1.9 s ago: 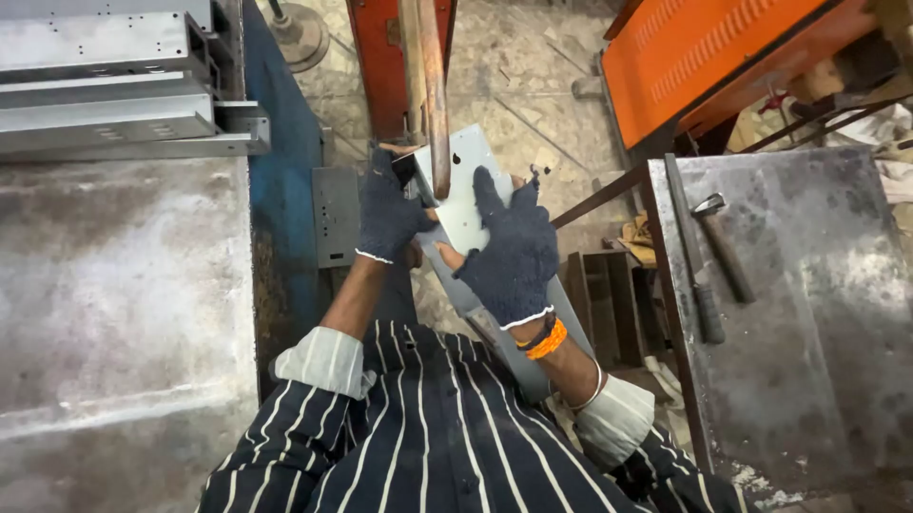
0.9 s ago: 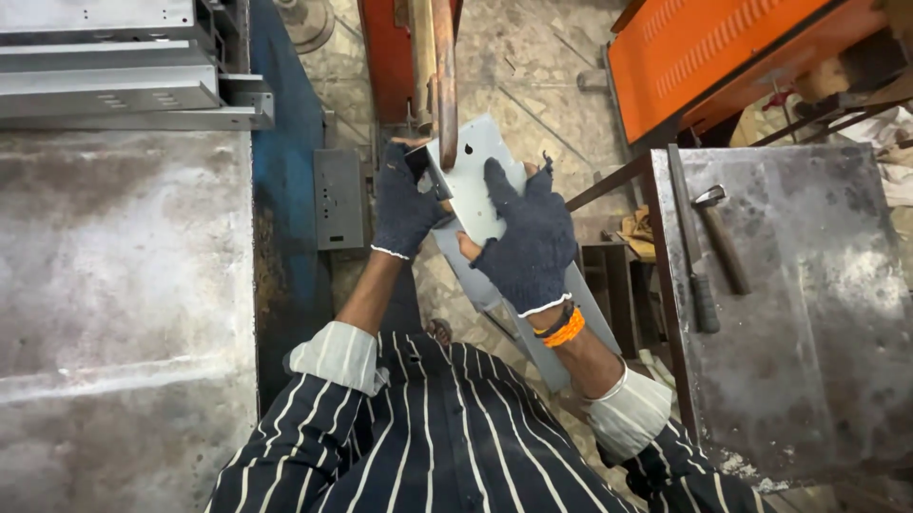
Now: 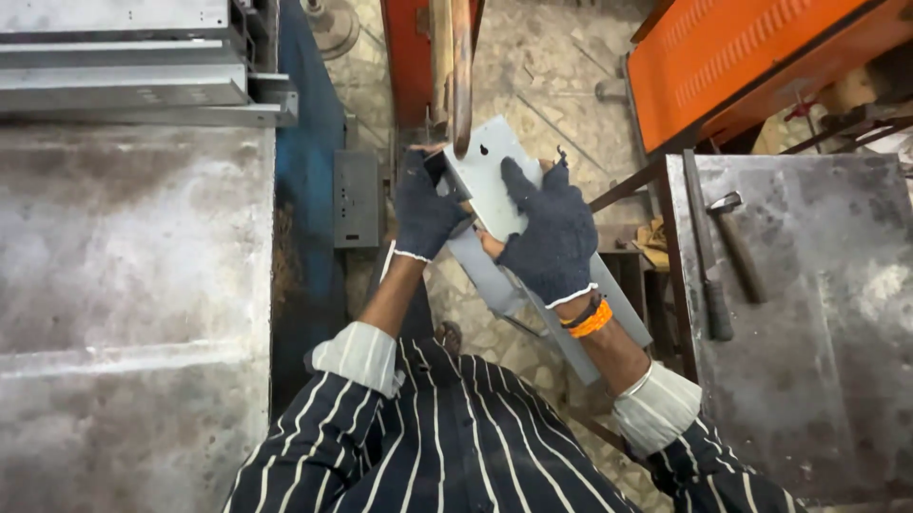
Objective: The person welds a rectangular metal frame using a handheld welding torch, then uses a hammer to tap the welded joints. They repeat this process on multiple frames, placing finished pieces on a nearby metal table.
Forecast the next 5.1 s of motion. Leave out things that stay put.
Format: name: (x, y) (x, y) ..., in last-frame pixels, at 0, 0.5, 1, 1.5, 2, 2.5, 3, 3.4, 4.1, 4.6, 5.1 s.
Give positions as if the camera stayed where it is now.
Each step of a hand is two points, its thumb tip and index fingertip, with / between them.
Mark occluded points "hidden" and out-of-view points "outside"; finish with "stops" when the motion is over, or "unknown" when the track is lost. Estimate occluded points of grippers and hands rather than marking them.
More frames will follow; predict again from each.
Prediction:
grey rectangular metal frame: (528, 249) (531, 249) (537, 230) (546, 232) (545, 237) (553, 215) (555, 207) (538, 228) (494, 246) (529, 312) (525, 353)
left hand: (479, 193)/(447, 151) (485, 201)/(451, 152) (489, 203)/(451, 161) (491, 206)/(454, 159) (489, 203)/(452, 163) (500, 197)/(450, 149) (498, 196)/(449, 159) (492, 202)/(452, 152) (483, 208)/(466, 147) (452, 262)/(447, 224) (427, 295)/(434, 272)
right hand: (485, 237)/(508, 161) (484, 241)/(513, 166) (503, 230)/(513, 155) (502, 233)/(512, 161) (502, 230)/(516, 158) (518, 220)/(513, 146) (523, 217)/(512, 145) (510, 230)/(518, 154) (478, 236)/(551, 158) (489, 305)/(551, 217) (465, 345)/(512, 258)

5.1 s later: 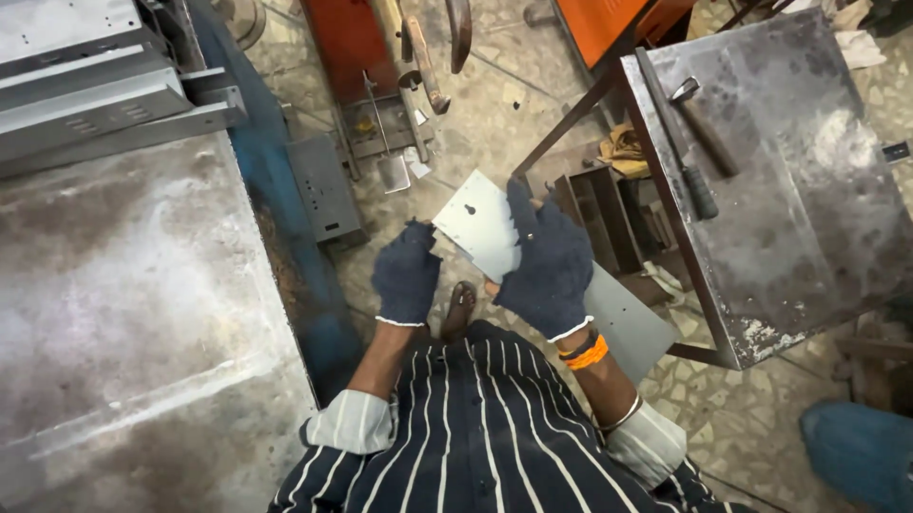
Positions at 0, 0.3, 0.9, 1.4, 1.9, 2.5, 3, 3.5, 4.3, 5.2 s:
grey rectangular metal frame: (542, 274) (517, 270) (591, 279) (542, 240) (497, 234) (379, 244) (415, 256) (420, 267) (451, 328) (424, 291)
small flat metal strip: hidden (420, 224) (392, 242) (407, 180) (440, 162) (518, 177) (508, 190) (474, 211) (415, 248) (393, 204)
left hand: (431, 253)/(433, 228) (427, 257)/(425, 239) (394, 259)/(394, 265) (399, 194)/(399, 210) (431, 194)/(431, 190) (498, 214)/(495, 197) (486, 231)/(482, 212) (550, 256)/(542, 238) (402, 265)/(414, 291) (386, 217)/(395, 238)
right hand: (488, 281)/(513, 183) (484, 283)/(522, 183) (532, 288)/(578, 195) (671, 259)/(755, 120) (687, 214)/(723, 122) (471, 263)/(474, 237) (488, 269)/(500, 239) (499, 261)/(511, 257) (538, 285)/(527, 257) (472, 248)/(474, 190)

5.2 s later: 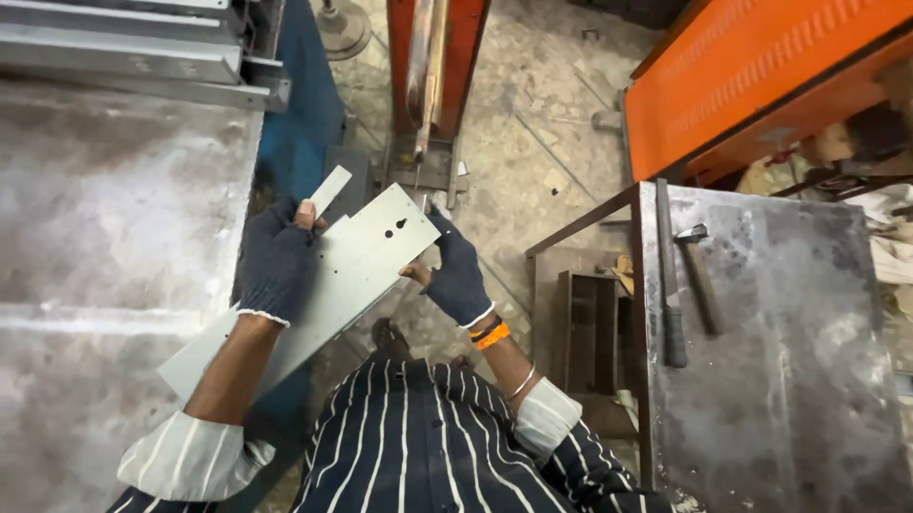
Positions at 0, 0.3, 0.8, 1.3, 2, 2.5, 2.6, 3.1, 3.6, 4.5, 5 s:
grey rectangular metal frame: (328, 285) (336, 251) (349, 217) (349, 202) (348, 195) (365, 196) (364, 194) (361, 192) (361, 195) stops
small flat metal strip: (327, 192) (331, 157) (346, 118) (350, 108) (354, 181) (466, 130) (466, 134) (459, 120) hidden hidden hidden
left hand: (311, 200)/(319, 225) (314, 171)/(324, 199) (330, 124)/(338, 150) (333, 113)/(341, 146) (345, 187)/(350, 170) (377, 145)/(372, 116) (375, 144)/(371, 117) (374, 136)/(371, 113) (371, 128)/(367, 114) (362, 130)/(369, 116) (363, 133)/(366, 120)
right hand: (399, 268)/(424, 216) (388, 255)/(442, 179) (404, 200)/(450, 126) (409, 188)/(446, 121) (369, 193)/(370, 178) (481, 156)/(483, 140) (474, 150)/(476, 134) (454, 111)/(451, 104) (424, 164)/(441, 99) (398, 153)/(444, 109) (394, 157)/(441, 112)

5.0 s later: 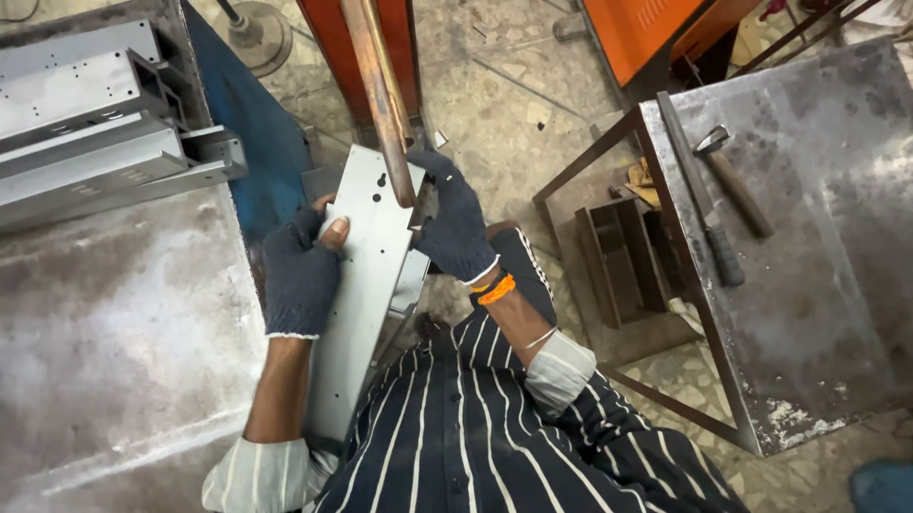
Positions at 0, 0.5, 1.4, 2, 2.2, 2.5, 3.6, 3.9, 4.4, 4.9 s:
grey rectangular metal frame: (362, 288) (370, 301) (374, 305) (376, 308) (376, 308) (369, 294) (336, 286) (344, 292) (315, 301) (333, 301)
small flat metal strip: hidden hidden hidden hidden hidden hidden (441, 190) (439, 194) (434, 222) (435, 227)
left hand: (342, 219)/(339, 198) (350, 234)/(342, 212) (355, 237)/(343, 215) (356, 239)/(346, 217) (358, 239)/(347, 217) (354, 225)/(352, 202) (355, 202)/(338, 208) (353, 212)/(336, 224) (344, 219)/(329, 221) (338, 229)/(330, 244)
right hand: (384, 228)/(412, 159) (419, 229)/(412, 166) (436, 182)/(416, 171) (417, 238)/(427, 176) (417, 241)/(428, 177) (404, 231)/(427, 165) (428, 247)/(442, 180) (430, 244)/(440, 183) (428, 271)/(434, 213) (444, 263)/(435, 212)

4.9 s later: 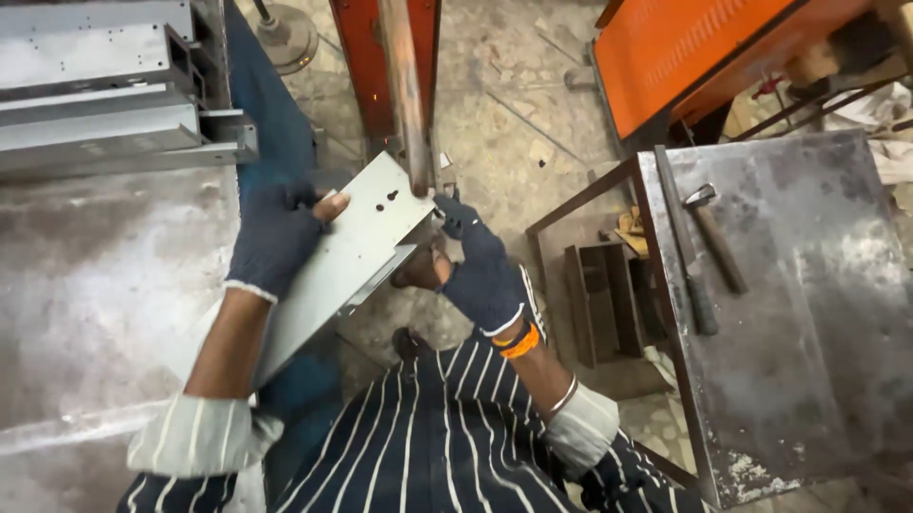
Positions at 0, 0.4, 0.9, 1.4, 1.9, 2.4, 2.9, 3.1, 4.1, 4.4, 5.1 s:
grey rectangular metal frame: (325, 268) (325, 291) (370, 350) (458, 390) (501, 384) (641, 421) (820, 403) (849, 378) (882, 308) (895, 296) outside
small flat metal strip: (437, 211) (444, 227) (543, 268) (584, 372) (673, 413) (650, 276) (642, 241) (651, 262) (692, 249) (675, 249) (663, 246)
left hand: (342, 200)/(330, 215) (342, 225)/(334, 234) (420, 282)/(402, 303) (566, 374)/(552, 366) (663, 430)/(631, 416) (646, 299)/(633, 305) (634, 257)/(630, 268) (644, 269)/(641, 275) (685, 262)/(683, 268) (670, 261)/(666, 267) (659, 258)/(655, 264)
right hand: (439, 249)/(438, 196) (447, 231)/(447, 216) (559, 273)/(564, 273) (623, 380)/(622, 370) (607, 468)/(616, 453) (702, 486)/(734, 493) (881, 363)/outside (906, 316)/outside outside outside outside

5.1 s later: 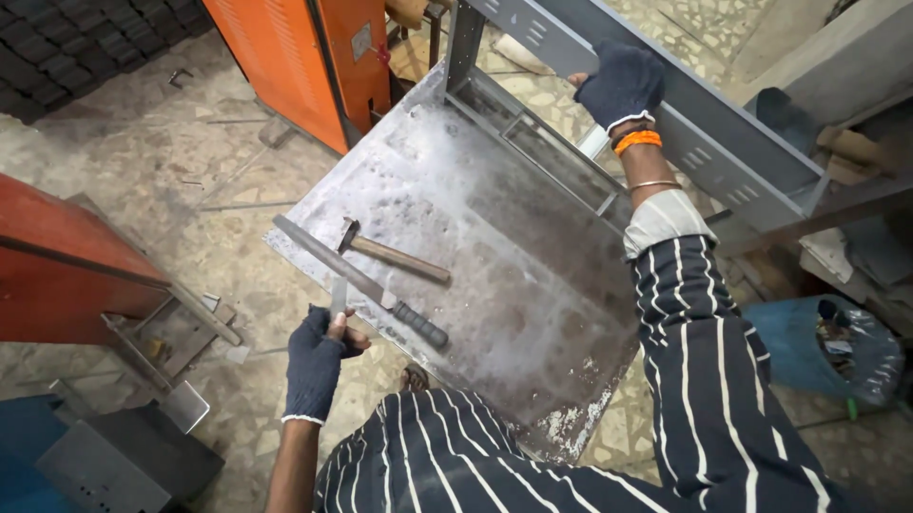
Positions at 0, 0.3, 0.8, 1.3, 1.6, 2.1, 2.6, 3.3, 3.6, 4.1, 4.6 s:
grey rectangular metal frame: (621, 121) (618, 131) (645, 132) (608, 114) stops
small flat metal strip: (338, 298) (325, 303) (344, 304) (261, 360) (237, 392) outside hidden hidden hidden hidden hidden
long flat file with dark handle: (361, 282) (361, 282) (361, 282) (371, 272) (358, 275) outside outside outside outside outside outside
left hand: (338, 316)/(351, 314) (325, 321)/(337, 319) (341, 321)/(352, 320) (299, 358)/(294, 354) (252, 393)/(271, 393) outside outside outside outside outside outside
right hand: (570, 79)/(595, 59) (576, 85)/(604, 66) (562, 98)/(583, 54) (438, 327)/(439, 299) (428, 308)/(417, 282) (320, 455)/(277, 434) (175, 427)/(174, 410) (115, 458)/(119, 452) outside outside (95, 427)/(117, 426)

